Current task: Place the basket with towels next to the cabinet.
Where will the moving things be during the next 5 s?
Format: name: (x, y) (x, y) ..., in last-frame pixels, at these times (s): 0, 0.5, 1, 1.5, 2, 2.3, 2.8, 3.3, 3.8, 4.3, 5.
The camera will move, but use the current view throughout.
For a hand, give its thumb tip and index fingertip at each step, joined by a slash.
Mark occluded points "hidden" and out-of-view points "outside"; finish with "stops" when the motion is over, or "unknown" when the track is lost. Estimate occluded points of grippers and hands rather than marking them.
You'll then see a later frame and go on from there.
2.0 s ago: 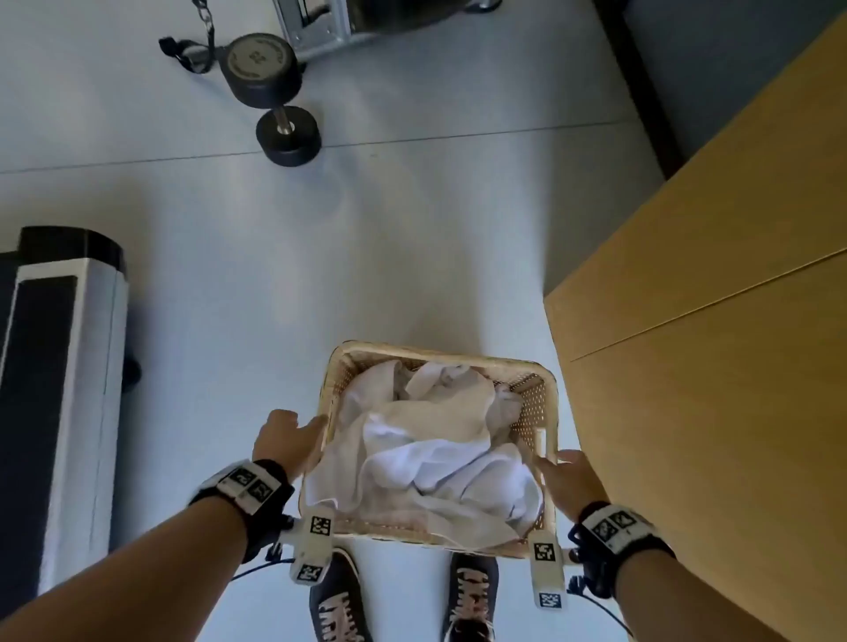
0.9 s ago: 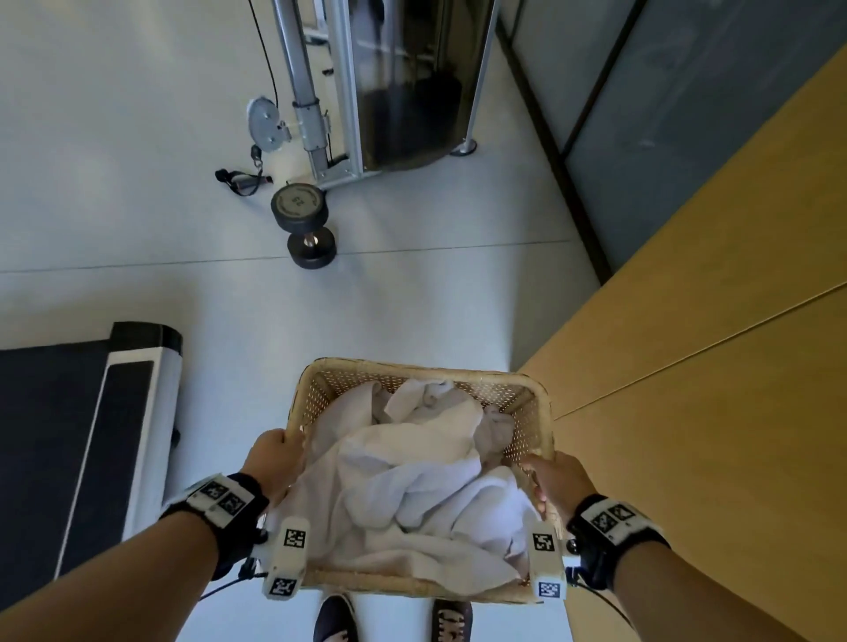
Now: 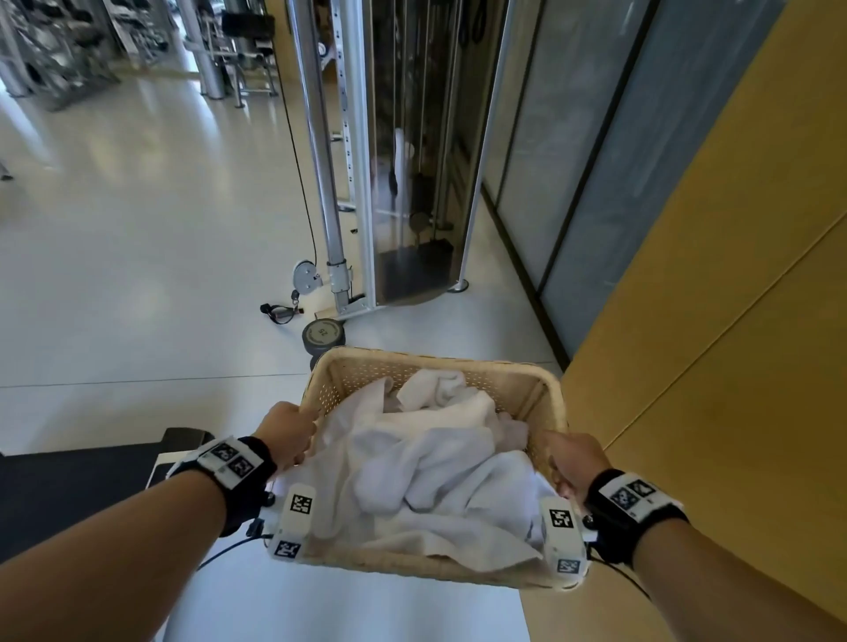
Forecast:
woven wicker basket: (431, 469) (451, 476) (521, 587) outside outside outside hidden hidden hidden hidden hidden
white towel: (430, 477) (447, 479) (522, 583) outside outside outside hidden hidden hidden hidden hidden
left hand: (317, 412)/(314, 431) (346, 387)/(344, 396) (434, 420)/(426, 434) (537, 514)/(532, 530) (656, 616)/(654, 632) outside outside unknown
right hand: (534, 444)/(550, 458) (586, 489)/(594, 511) outside outside outside unknown

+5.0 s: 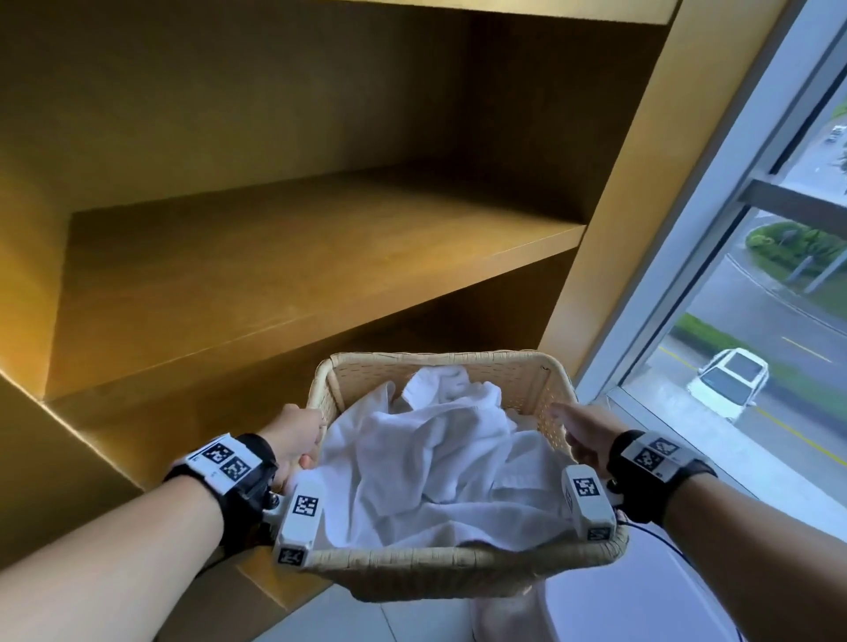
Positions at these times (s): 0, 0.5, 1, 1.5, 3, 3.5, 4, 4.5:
woven wicker basket: (450, 474) (434, 439) (422, 468) (385, 590) outside outside outside outside
white towel: (443, 470) (424, 436) (411, 478) (382, 593) outside outside stops
left hand: (312, 423)/(321, 432) (291, 427)/(302, 427) (269, 554)/(284, 559) outside outside outside outside outside
right hand: (549, 417)/(557, 430) (500, 368)/(511, 382) (444, 377)/(458, 388) (390, 445)/(417, 454) (330, 611)/(340, 596) (331, 613)/(338, 603) (325, 616)/(333, 608) outside

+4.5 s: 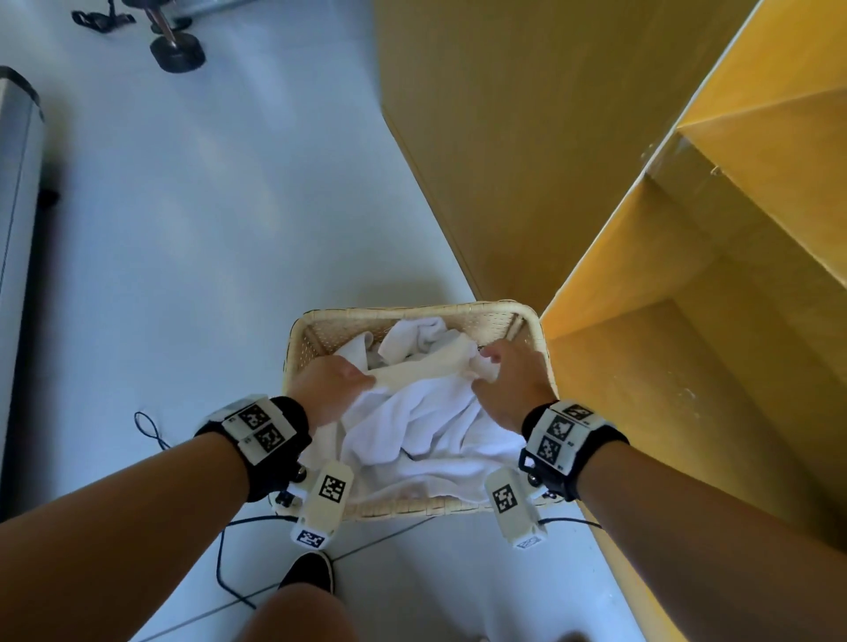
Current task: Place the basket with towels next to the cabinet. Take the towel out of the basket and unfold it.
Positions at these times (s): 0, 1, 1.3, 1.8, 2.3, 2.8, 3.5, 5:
white towel: (421, 413) (430, 386) (455, 377) (686, 476) hidden hidden outside outside
left hand: (372, 382)/(357, 396) (369, 271)/(363, 292) (352, 141)/(350, 181) unknown
right hand: (474, 379)/(482, 355) (499, 288)/(522, 304) (583, 146)/(634, 179) unknown

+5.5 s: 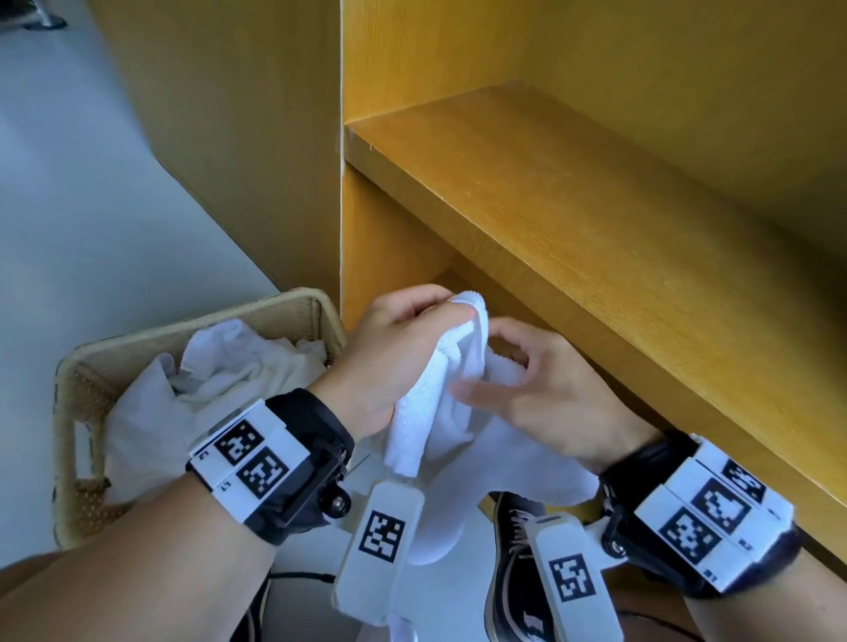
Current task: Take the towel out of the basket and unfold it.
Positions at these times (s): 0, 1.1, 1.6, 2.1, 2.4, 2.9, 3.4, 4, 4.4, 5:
white towel: (457, 430) (475, 372) (478, 394) (477, 386) (460, 403) (454, 397) (460, 394) (457, 408) (467, 410) (478, 414)
left hand: (470, 312)/(467, 332) (389, 251)/(420, 280) (502, 381)/(462, 347) (488, 347)/(446, 350) (483, 343)/(453, 329) (484, 348)/(455, 340) (439, 306)/(444, 316) (465, 310)/(457, 302) (468, 306)/(493, 310) (474, 305)/(466, 345)
right hand: (455, 377)/(456, 339) (530, 307)/(515, 303) (552, 311)/(538, 292) (556, 303)/(548, 281) (531, 342)/(528, 315) (501, 356)/(487, 314) (541, 323)/(524, 324) (496, 326)/(493, 354) (499, 317)/(502, 350) (493, 326)/(511, 366)

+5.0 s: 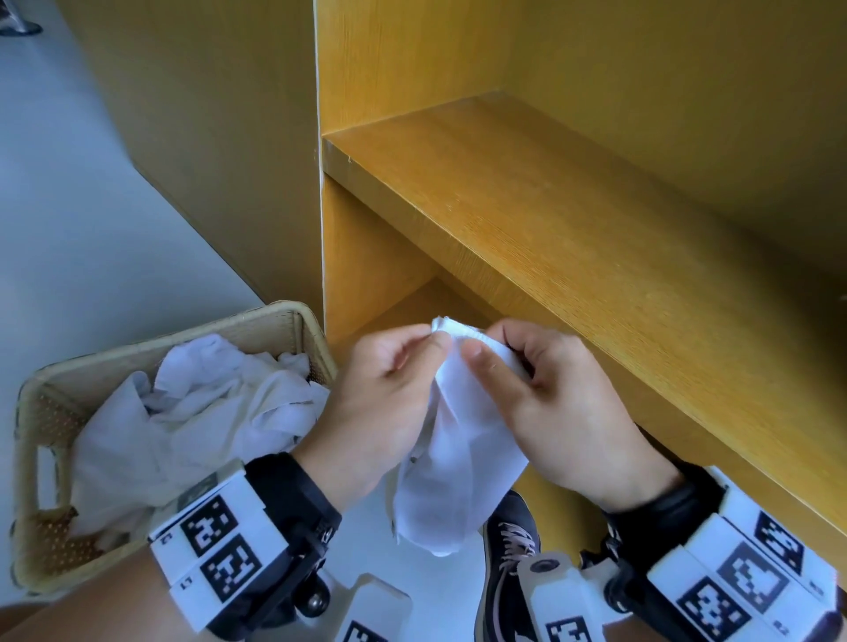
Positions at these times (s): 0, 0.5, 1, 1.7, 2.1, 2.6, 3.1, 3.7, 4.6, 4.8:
white towel: (457, 439) (414, 430) (393, 431) (379, 431) (408, 363) (474, 248) (775, 238) hidden hidden hidden
left hand: (451, 327)/(446, 365) (356, 296)/(364, 328) (261, 307)/(234, 339) (159, 224)/(124, 269) outside unknown
right hand: (471, 347)/(491, 387) (477, 401)/(533, 419) (510, 427)/(550, 449) (579, 392)/(621, 397) (757, 264)/(762, 247) outside outside unknown

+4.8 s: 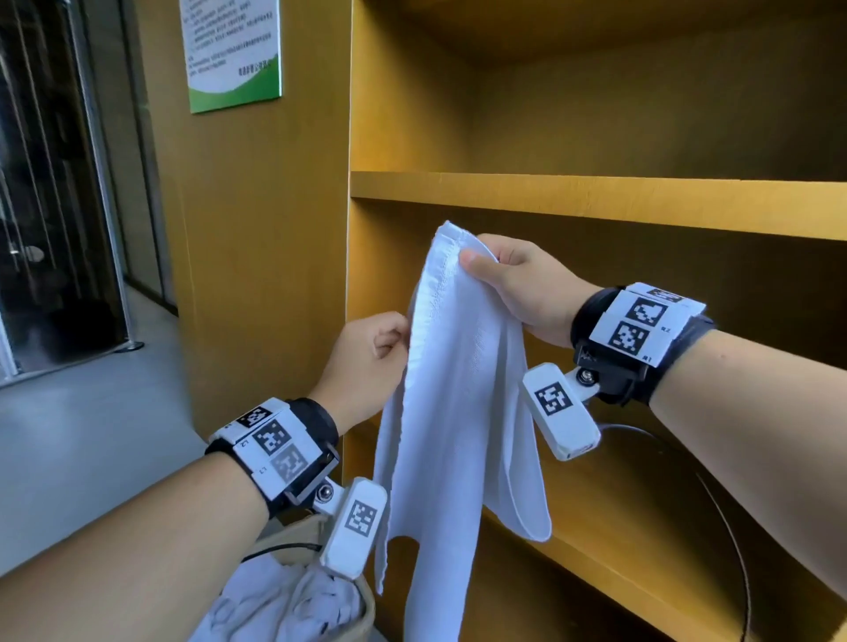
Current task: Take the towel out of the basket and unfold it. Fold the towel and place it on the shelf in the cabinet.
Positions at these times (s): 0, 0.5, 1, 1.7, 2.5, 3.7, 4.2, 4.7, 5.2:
white towel: (457, 417) (465, 411) (486, 401) (493, 421) (510, 436) (597, 414) (594, 397) (596, 399) (585, 445)
left hand: (396, 345)/(411, 355) (446, 421)/(452, 437) (427, 487)/(420, 499) (367, 441)/(344, 457) (373, 360)/(342, 392) (460, 317)/(455, 320) (493, 307)/(477, 293) (492, 317)/(491, 313) (468, 359)/(466, 369)
right hand: (464, 254)/(464, 281) (478, 237)/(467, 260) (506, 232)/(488, 248) (577, 269)/(559, 273) (662, 331)/(638, 324) (796, 357)/(769, 337) (792, 347)/(776, 335) (774, 397)/(759, 378) (759, 461)/(733, 440)

